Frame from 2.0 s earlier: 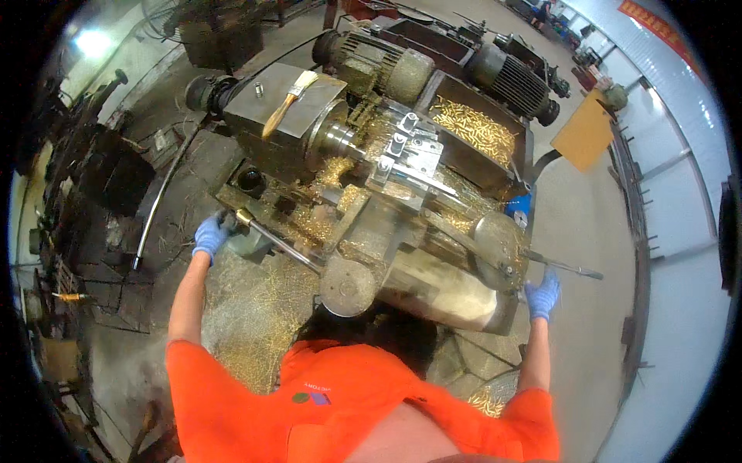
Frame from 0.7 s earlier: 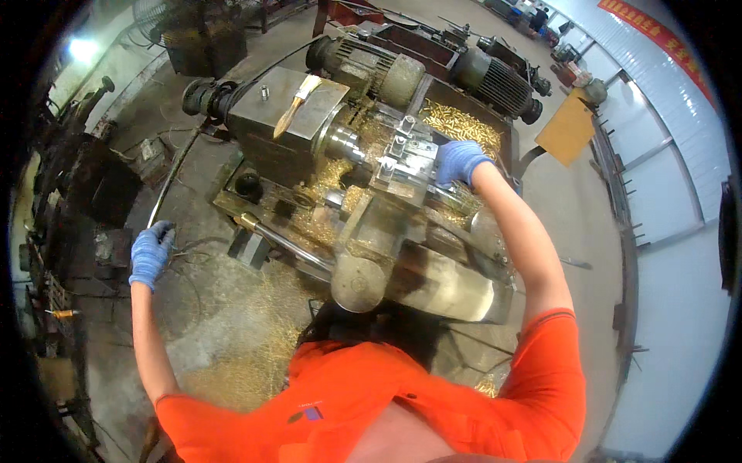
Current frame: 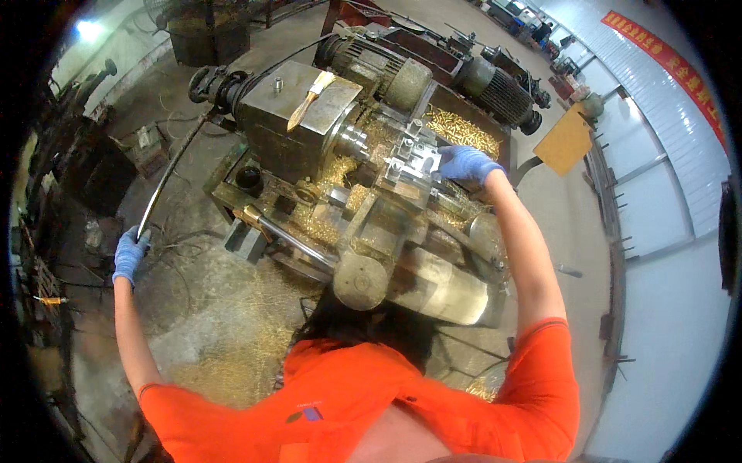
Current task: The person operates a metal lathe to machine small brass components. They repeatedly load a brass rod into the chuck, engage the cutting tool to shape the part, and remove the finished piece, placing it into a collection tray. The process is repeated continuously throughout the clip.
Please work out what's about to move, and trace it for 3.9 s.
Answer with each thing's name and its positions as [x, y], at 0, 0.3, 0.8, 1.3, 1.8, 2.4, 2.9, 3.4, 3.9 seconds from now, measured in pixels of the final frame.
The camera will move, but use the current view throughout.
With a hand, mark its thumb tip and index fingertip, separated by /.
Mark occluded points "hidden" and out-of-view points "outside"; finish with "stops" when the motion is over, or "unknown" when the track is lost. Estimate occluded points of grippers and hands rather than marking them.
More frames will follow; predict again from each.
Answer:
long curved chuck lever: [165, 177] [158, 182] [159, 181] [168, 180] [198, 195] [214, 201] stops
small brass part: [370, 154] [370, 154] [370, 154] [370, 161] [370, 169] [403, 238] [408, 250] [440, 219] hidden
left hand: [145, 232]/[143, 234] [140, 238]/[134, 236] [140, 240]/[133, 235] [151, 239]/[142, 238] [194, 252]/[183, 249] [408, 238]/[408, 249] [403, 264]/[416, 252] [361, 229]/[360, 221] [301, 125]/[290, 109]
right hand: [436, 173]/[436, 152] [402, 179]/[403, 155] [321, 276]/[312, 250] [355, 170]/[367, 157] [371, 195]/[383, 187] [423, 275]/[429, 257] [422, 298]/[419, 264] [461, 227]/[466, 207] [414, 272]/[422, 245]

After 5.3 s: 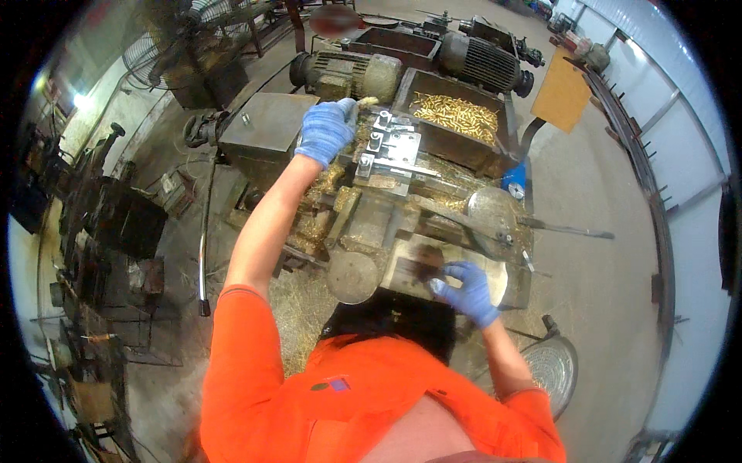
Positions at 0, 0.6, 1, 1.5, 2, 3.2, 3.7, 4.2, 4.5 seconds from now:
wooden-handled paintbrush: [351, 110] [324, 103] [303, 98] [280, 117] [274, 125] stops
small brass part: hidden hidden hidden hidden hidden hidden [363, 181] [341, 151] [339, 152]
left hand: [357, 116]/[350, 116] [355, 127]/[351, 125] [300, 112]/[292, 104] [254, 132]/[252, 119] [202, 141]/[199, 128] [429, 246]/[425, 252] [245, 233]/[244, 221] [216, 283]/[213, 285] [215, 283]/[211, 285]
right hand: [435, 286]/[446, 274] [448, 290]/[457, 279] [458, 300]/[467, 292] [521, 350]/[527, 350] [515, 378]/[523, 377] [415, 283]/[420, 267] [368, 212]/[373, 197] [345, 177]/[348, 161] [348, 178]/[348, 161]

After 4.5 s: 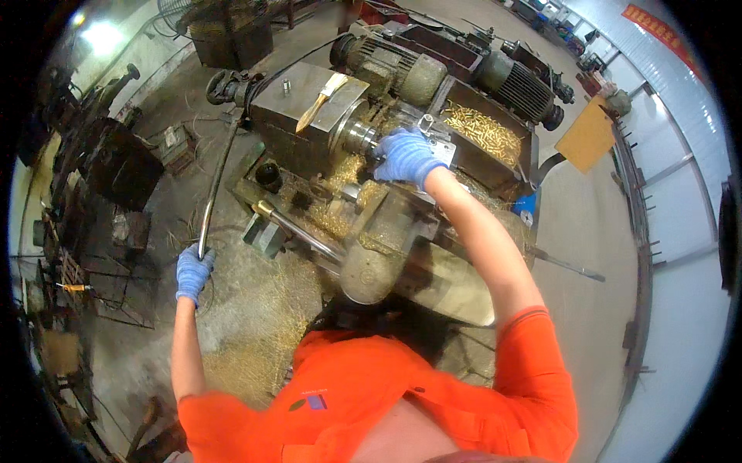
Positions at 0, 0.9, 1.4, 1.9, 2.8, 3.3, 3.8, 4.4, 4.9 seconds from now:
long curved chuck lever: [216, 188] [184, 161] [176, 174] stops
brass-tipped cross-slide lever: [300, 233] [300, 233] [300, 233] [300, 233] [295, 229] [292, 228] [292, 227] [295, 230] [282, 273]
black-gripped carriage feed lever: [569, 265] [569, 265] [569, 265] [572, 268] [546, 327] [542, 332] [540, 332] [560, 300] [558, 302]
steel tool holder slide: [434, 146] [434, 146] [434, 146] [434, 146] [416, 149] [413, 149] [414, 149] [419, 150] [421, 163]
left hand: [212, 251]/[207, 252] [149, 207]/[150, 207] [232, 225]/[227, 217] [246, 223]/[241, 216] [268, 178]/[262, 180] [265, 174]/[260, 178] [267, 173]/[262, 179] [272, 189]/[265, 190] [240, 250]/[239, 257]
right hand: [381, 173]/[383, 156] [372, 165]/[384, 154] [448, 198]/[457, 180] [543, 271]/[554, 256] [545, 347]/[552, 346] [543, 355]/[548, 359] [540, 356]/[546, 360] [551, 290]/[560, 286] [566, 316]/[575, 310]

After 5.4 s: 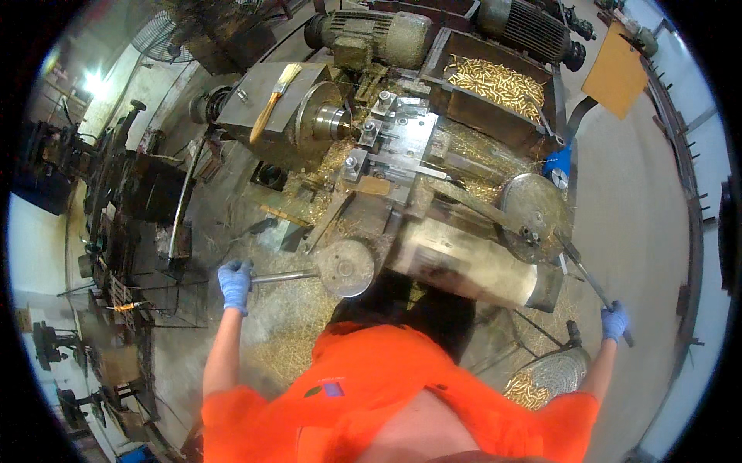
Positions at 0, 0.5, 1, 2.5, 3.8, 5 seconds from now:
black-gripped carriage feed lever: [597, 288] [597, 294] [595, 293] [595, 294] [591, 303] [587, 311]
steel tool holder slide: [394, 139] [393, 137] [396, 133] [401, 130] stops
left hand: [248, 260]/[250, 266] [247, 259]/[249, 266] [248, 257]/[249, 264] [274, 244]/[270, 244] stops
right hand: [609, 308]/[614, 306] [604, 316]/[611, 317] [605, 317]/[610, 320] [601, 323]/[606, 326] [594, 334]/[599, 335] [586, 343]/[592, 345]

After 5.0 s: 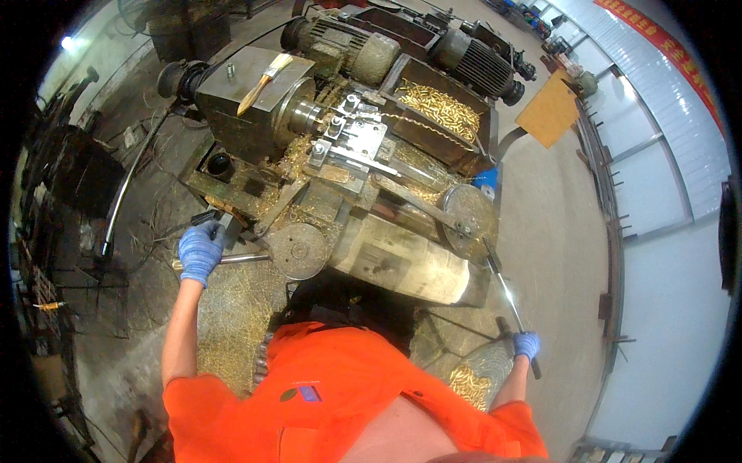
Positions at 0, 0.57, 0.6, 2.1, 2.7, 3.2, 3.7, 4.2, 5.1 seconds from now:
brass-tipped cross-slide lever: [232, 259] [231, 259] [231, 259] [236, 306] [242, 319] [253, 306] [265, 293] stops
black-gripped carriage feed lever: [514, 308] [512, 312] [512, 312] [529, 236] [526, 262] [524, 281] [521, 295] [520, 298] [517, 301]
steel tool holder slide: [351, 137] [352, 137] [352, 137] [349, 158] [341, 164] [345, 156] [346, 154] stops
left hand: [220, 228]/[216, 227] [222, 227]/[215, 228] [221, 228]/[215, 228] [211, 301]/[213, 317] [218, 323]/[223, 333] [237, 305]/[235, 317] [273, 299]/[263, 297] stops
right hand: [517, 335]/[523, 337] [513, 338]/[521, 342] [513, 338]/[521, 341] [524, 238]/[533, 228] [524, 260]/[531, 253] [519, 280]/[525, 277] [529, 319]/[535, 322] [527, 322]/[534, 326] [525, 327]/[530, 332]

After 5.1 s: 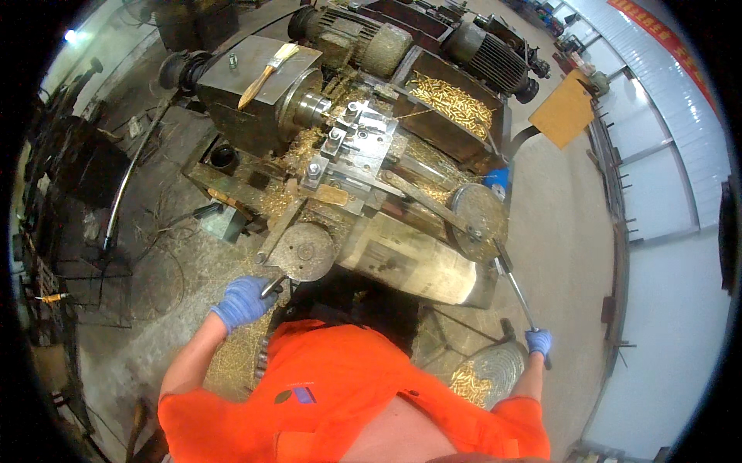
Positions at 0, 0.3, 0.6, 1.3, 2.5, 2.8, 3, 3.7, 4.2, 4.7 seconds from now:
brass-tipped cross-slide lever: [268, 288] [267, 288] [268, 287] [266, 289] [239, 263] [249, 222] [245, 221] [242, 219] [248, 227] [245, 238]
black-gripped carriage feed lever: [523, 303] [521, 304] [521, 306] [516, 313] [539, 232] [539, 255] [531, 284] [535, 277] [547, 219] [547, 219]
steel tool holder slide: [357, 144] [356, 144] [357, 144] [351, 146] [375, 143] [380, 131] [373, 123] [370, 123] [385, 131] [386, 133]
left hand: [274, 298]/[267, 295] [274, 297]/[267, 295] [272, 299]/[271, 291] [271, 297]/[266, 294] [189, 219]/[196, 231] [223, 161]/[226, 166] [214, 162]/[218, 171] [215, 158]/[217, 165] [219, 180]/[221, 190] [209, 199]/[213, 205]
right hand: [529, 331]/[534, 336] [527, 334]/[533, 338] [524, 337]/[531, 339] [517, 343]/[524, 347] [526, 234]/[537, 220] [524, 250]/[532, 243] [516, 274]/[525, 269] [514, 262]/[523, 259] [428, 142]/[423, 142] [422, 131]/[416, 131]

